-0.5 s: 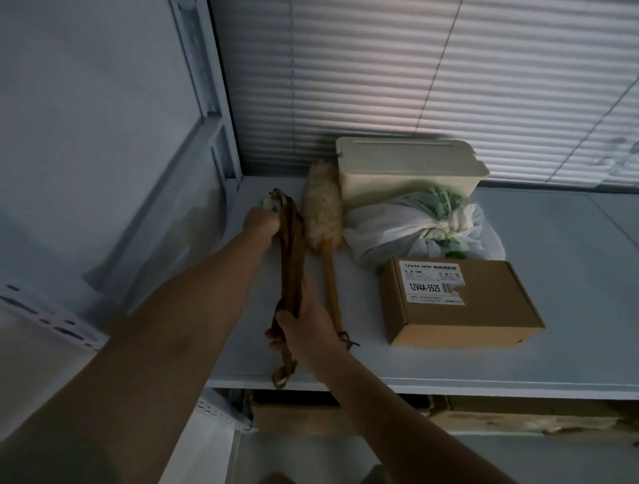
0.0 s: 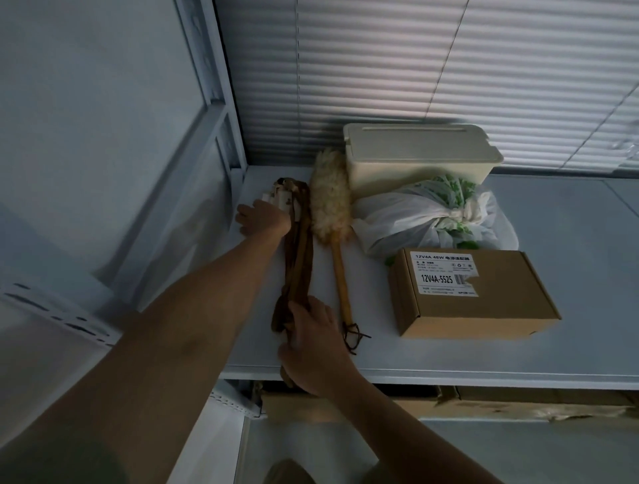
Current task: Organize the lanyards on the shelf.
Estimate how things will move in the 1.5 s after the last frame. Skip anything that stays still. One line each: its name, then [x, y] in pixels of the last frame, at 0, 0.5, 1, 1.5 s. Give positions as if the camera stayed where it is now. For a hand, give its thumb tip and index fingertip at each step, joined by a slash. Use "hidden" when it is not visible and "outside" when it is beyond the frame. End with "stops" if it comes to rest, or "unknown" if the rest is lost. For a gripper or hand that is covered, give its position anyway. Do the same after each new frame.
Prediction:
bundle of brown lanyards: [297, 259] [294, 260] [290, 242] [288, 243]
left hand: [279, 218]/[255, 208] [278, 223]/[278, 200] [272, 206]/[272, 190] [275, 214]/[274, 195]
right hand: [284, 342]/[288, 303] [295, 360]/[290, 313] [285, 332]/[281, 297] [284, 348]/[285, 337]

